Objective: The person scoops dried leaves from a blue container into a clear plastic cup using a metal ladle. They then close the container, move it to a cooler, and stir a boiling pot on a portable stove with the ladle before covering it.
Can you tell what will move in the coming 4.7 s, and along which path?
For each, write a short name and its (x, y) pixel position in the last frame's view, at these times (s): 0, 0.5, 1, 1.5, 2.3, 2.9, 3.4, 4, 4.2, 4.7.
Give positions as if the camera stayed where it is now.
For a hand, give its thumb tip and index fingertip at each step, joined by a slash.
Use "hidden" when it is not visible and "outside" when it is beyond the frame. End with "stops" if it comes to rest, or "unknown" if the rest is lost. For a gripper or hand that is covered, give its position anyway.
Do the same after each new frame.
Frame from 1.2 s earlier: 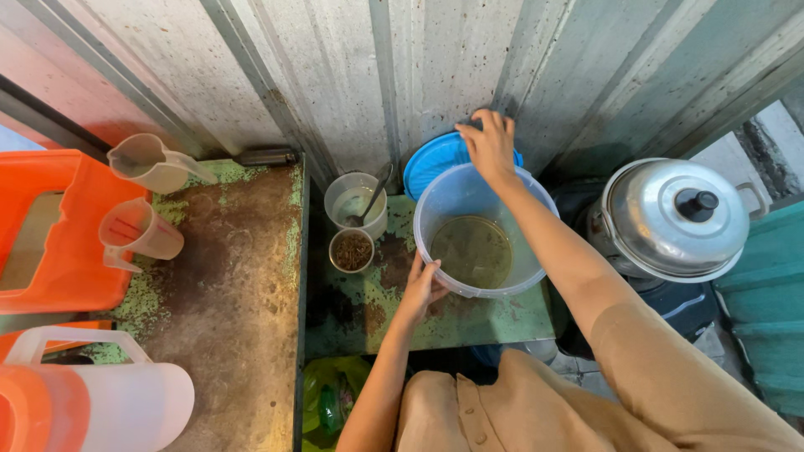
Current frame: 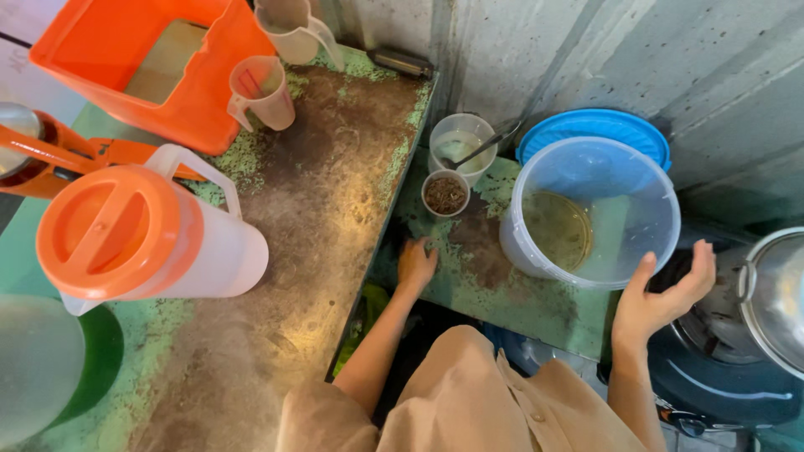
aluminium pot lid with black knob: (785, 301) (785, 301) (785, 301) (785, 301) (785, 301) (785, 301) (785, 301) outside outside (621, 336)
left hand: (446, 247)/(441, 236) (386, 223)/(372, 209) (430, 274)/(414, 246) (567, 337)/(574, 340) (612, 386)/(632, 367) (595, 379)/(603, 342) (587, 360)/(586, 325) (555, 340)/(548, 310) (538, 326)/(533, 300) (512, 321)/(500, 306)
right hand: (647, 259)/(694, 248) (519, 287)/(518, 276) (524, 311)/(524, 296) (640, 362)/(645, 350) (670, 427)/(695, 424) (723, 436)/(708, 439) outside outside outside (583, 339)/(595, 321)

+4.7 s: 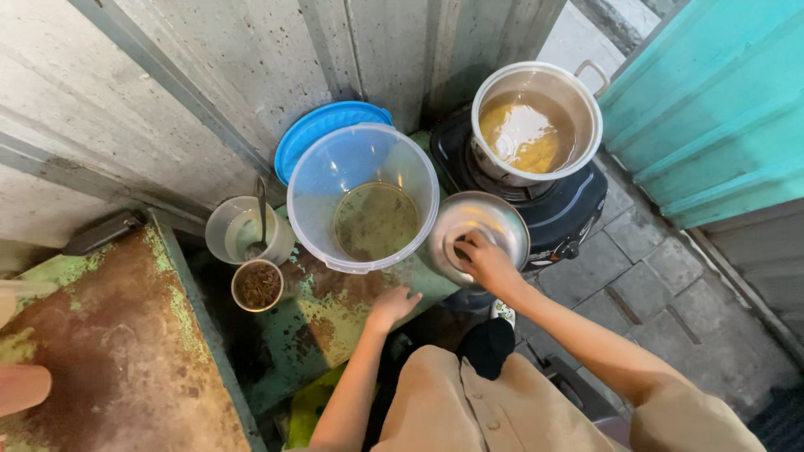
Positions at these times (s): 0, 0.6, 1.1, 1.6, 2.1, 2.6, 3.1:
aluminium pot lid with black knob: (477, 239) (469, 218) (473, 220) hidden hidden hidden hidden
left hand: (423, 294)/(409, 290) (438, 275)/(435, 253) (488, 236)/(520, 230) (744, 288)/(762, 267) outside outside outside
right hand: (462, 265)/(456, 246) (447, 241)/(438, 217) (491, 280)/(496, 245) outside/(803, 267) outside outside outside

